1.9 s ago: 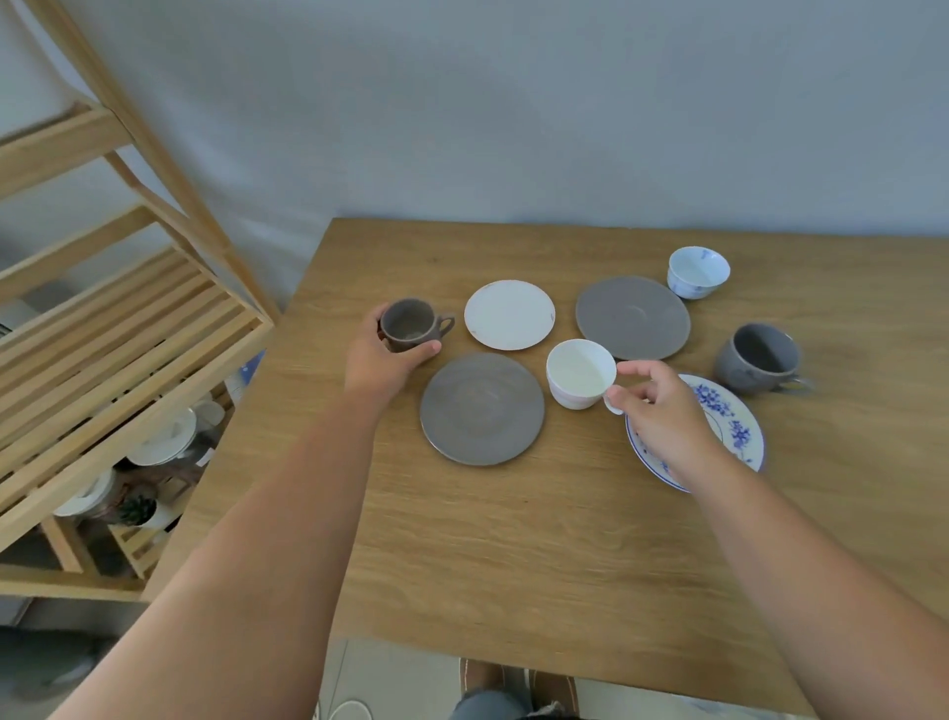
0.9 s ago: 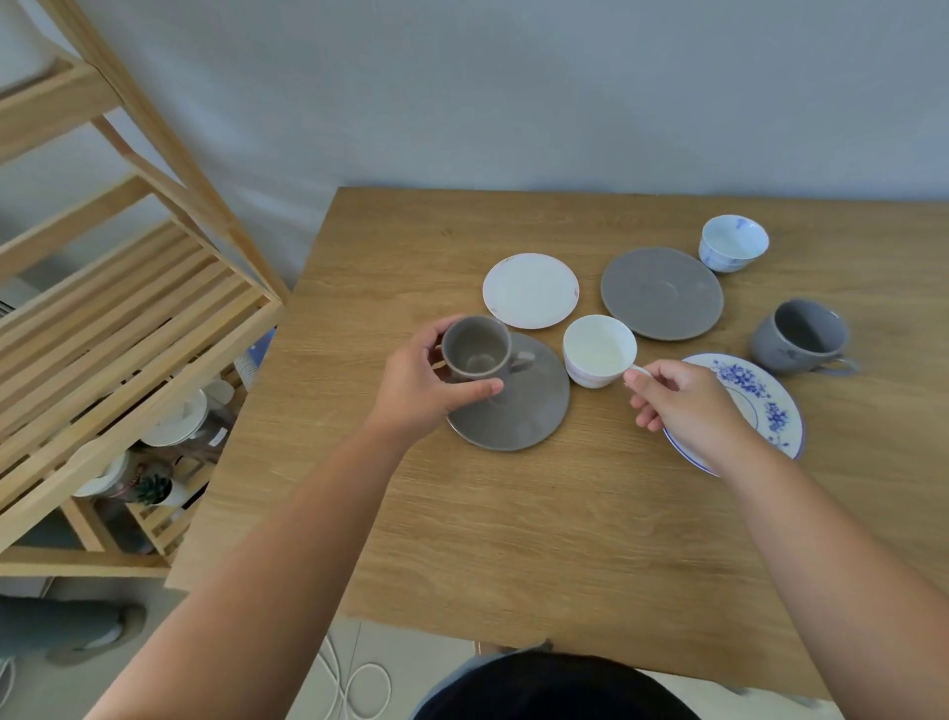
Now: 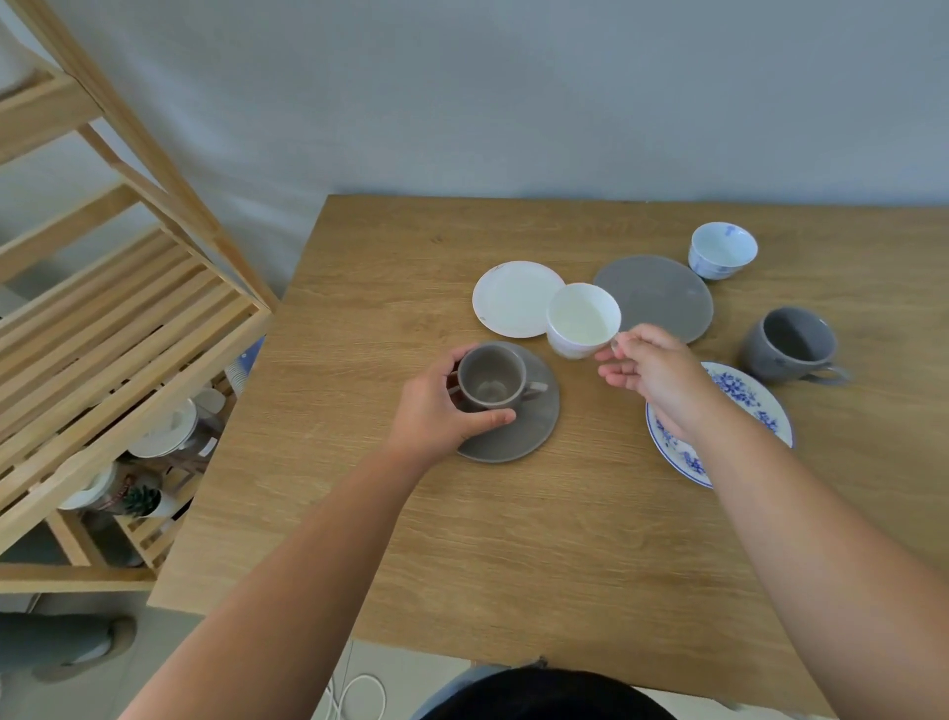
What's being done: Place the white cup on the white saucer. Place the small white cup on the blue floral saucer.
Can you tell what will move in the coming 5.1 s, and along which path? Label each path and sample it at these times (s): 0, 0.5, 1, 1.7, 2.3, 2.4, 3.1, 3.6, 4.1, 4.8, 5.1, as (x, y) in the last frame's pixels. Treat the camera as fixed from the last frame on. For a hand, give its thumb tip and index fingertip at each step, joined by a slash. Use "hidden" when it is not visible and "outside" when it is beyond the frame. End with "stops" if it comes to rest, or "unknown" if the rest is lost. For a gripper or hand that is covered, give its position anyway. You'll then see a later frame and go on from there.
white teacup: (583, 319) (527, 276) (520, 280) stops
small white cup with blue marks: (722, 249) (722, 249) (722, 249) (722, 249) (722, 249) (722, 249) (722, 249) (732, 255) (737, 256) (745, 284) (726, 371)
gray cup with logo: (787, 344) (787, 344) (787, 344) (787, 344) (787, 344) (787, 344) (788, 349) (787, 347) (788, 347) (815, 335) (825, 322)
left hand: (514, 417)/(484, 350) (512, 420)/(484, 352) (510, 419)/(486, 349) (522, 342)/(495, 271) (689, 302)/(681, 248) (699, 296)/(686, 242) (722, 286)/(714, 252) (722, 284)/(714, 275) (752, 285)/(718, 264) (759, 320)/(718, 258) (728, 412)/(703, 340)
right hand: (622, 338)/(613, 355) (563, 286)/(557, 298) (555, 293)/(548, 301) (624, 262)/(617, 270) (852, 367)/(857, 344) (838, 370)/(844, 348) (836, 358)/(822, 361) (833, 369)/(825, 366) (833, 369)/(825, 366) (854, 357)/(858, 351) (864, 344)/(867, 339)

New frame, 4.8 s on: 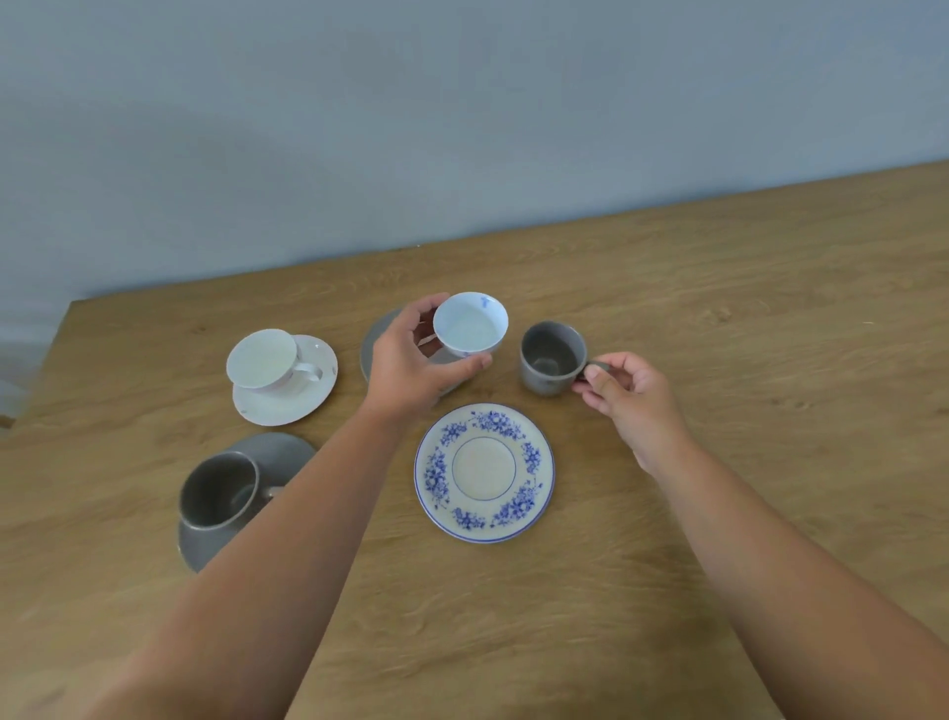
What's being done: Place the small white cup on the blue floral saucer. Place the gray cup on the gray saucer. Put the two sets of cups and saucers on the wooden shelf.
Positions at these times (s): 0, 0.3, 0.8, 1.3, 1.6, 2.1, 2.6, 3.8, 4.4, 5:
small white cup with blue marks: (470, 327) (464, 422) (476, 462) (466, 462) (466, 462) (466, 462) (466, 462) (466, 462) (466, 462) (510, 445)
blue floral saucer: (483, 472) (483, 472) (483, 472) (483, 472) (483, 472) (483, 472) (483, 472) (483, 472) (483, 472) (514, 451)
gray cup with logo: (552, 358) (552, 345) (540, 345) (468, 316) (429, 326) (414, 327) stops
left hand: (488, 360)/(447, 304) (479, 460)/(445, 390) (493, 498)/(466, 419) (458, 478)/(433, 425) (429, 466)/(430, 444) (428, 467)/(430, 435) (417, 467)/(416, 436) (395, 388)/(388, 392) (400, 385)/(389, 382) (394, 392)/(382, 384)
right hand: (588, 370)/(588, 365) (589, 358)/(589, 353) (579, 355)/(578, 352) (506, 322)/(506, 322) (466, 325)/(467, 324) (450, 327)/(450, 326) (490, 353)/(500, 330) (515, 422)/(512, 426) (539, 420)/(531, 419) (569, 425)/(558, 413)

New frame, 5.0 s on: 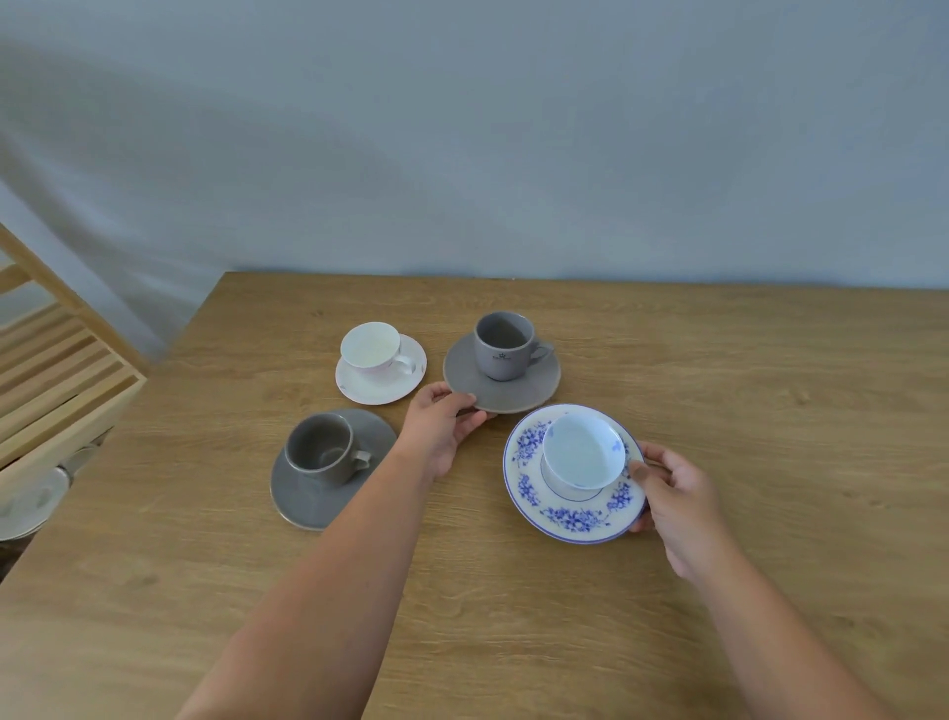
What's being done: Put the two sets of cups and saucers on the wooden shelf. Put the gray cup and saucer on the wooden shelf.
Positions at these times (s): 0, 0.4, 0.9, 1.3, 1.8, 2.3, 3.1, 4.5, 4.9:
small white cup with blue marks: (583, 454) (590, 430) (332, 400) outside outside outside outside outside outside
blue floral saucer: (574, 474) (583, 456) (334, 433) outside outside outside outside outside outside
gray cup with logo: (504, 344) (460, 287) (154, 329) outside outside outside outside stops
gray saucer: (501, 370) (464, 321) (175, 368) outside outside outside outside outside outside
left hand: (474, 397)/(464, 388) (431, 355)/(430, 335) (133, 416)/(128, 387) outside outside outside outside outside outside
right hand: (630, 462)/(622, 448) (649, 430)/(640, 413) (448, 384)/(435, 367) (123, 409)/(111, 392) outside (12, 380)/(10, 372) (16, 370)/(27, 354) outside (17, 394)/(15, 391)

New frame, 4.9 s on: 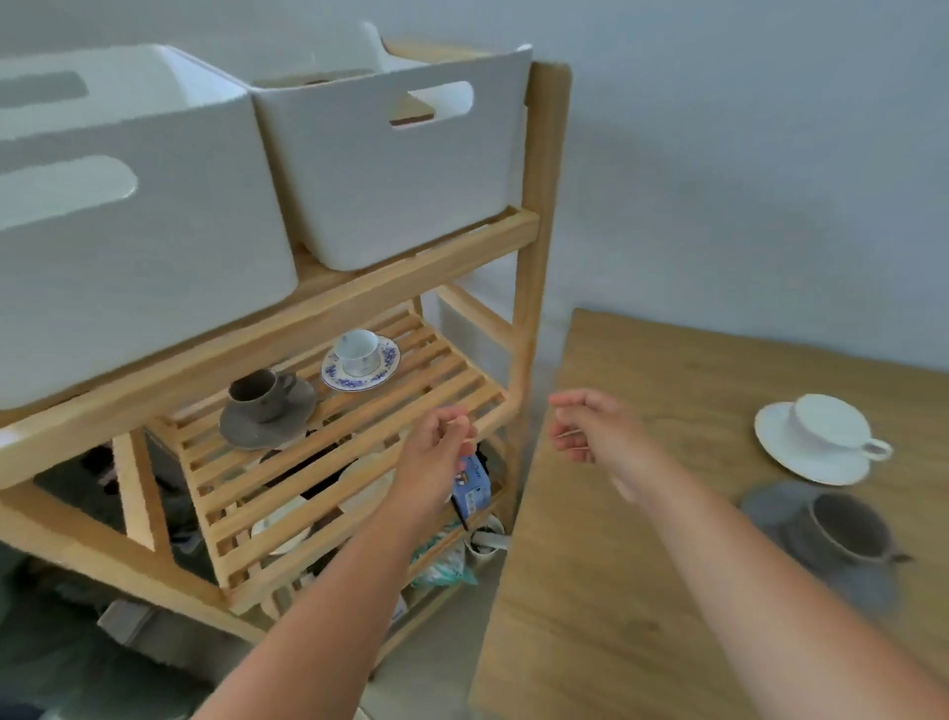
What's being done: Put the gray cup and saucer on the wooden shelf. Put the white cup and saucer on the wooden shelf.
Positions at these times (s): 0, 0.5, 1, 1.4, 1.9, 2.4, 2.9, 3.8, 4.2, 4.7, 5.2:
gray cup: (841, 534) (841, 534) (841, 534) (813, 531) (627, 464) (410, 438) (317, 459) (306, 463) (298, 465) stops
gray saucer: (820, 549) (820, 549) (820, 549) (798, 556) (620, 491) (416, 463) (328, 477) (316, 479) stops
left hand: (462, 418)/(473, 413) (707, 477)/(711, 469) (752, 511)/(753, 505) (726, 520)/(729, 509) (557, 482)/(562, 461) (368, 482)/(362, 452) (281, 503)/(264, 481) (266, 505)/(262, 491) (429, 488)/(432, 473) (708, 440)/(703, 424) (775, 451)/(774, 441)
right hand: (562, 414)/(549, 408) outside/(948, 478) (917, 574)/(899, 548) (876, 556)/(861, 545) (682, 469)/(668, 459) (466, 424)/(454, 422) (367, 438)/(357, 437) (361, 437)/(352, 438) (464, 406)/(447, 408) (820, 430)/(796, 415) (905, 483)/(888, 463)

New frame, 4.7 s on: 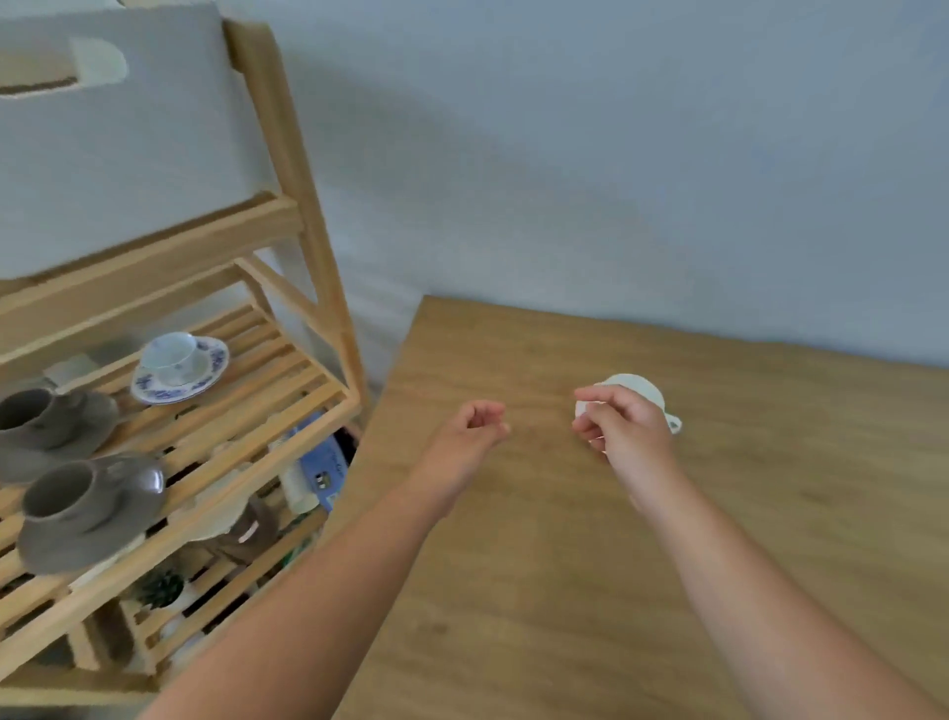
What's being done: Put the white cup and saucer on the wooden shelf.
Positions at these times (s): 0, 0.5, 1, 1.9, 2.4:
white teacup: (635, 396) (635, 396) (608, 411) (316, 394) (238, 415)
white saucer: (593, 416) (593, 416) (593, 428) (332, 409) (263, 431)
left hand: (505, 430)/(504, 414) (585, 430)/(587, 420) (566, 444)/(561, 423) (288, 443)/(283, 421) (222, 466)/(216, 448)
right hand: (596, 413)/(575, 400) (692, 450)/(684, 432) (650, 439)/(644, 428) (375, 407)/(364, 399) (302, 415)/(285, 414)

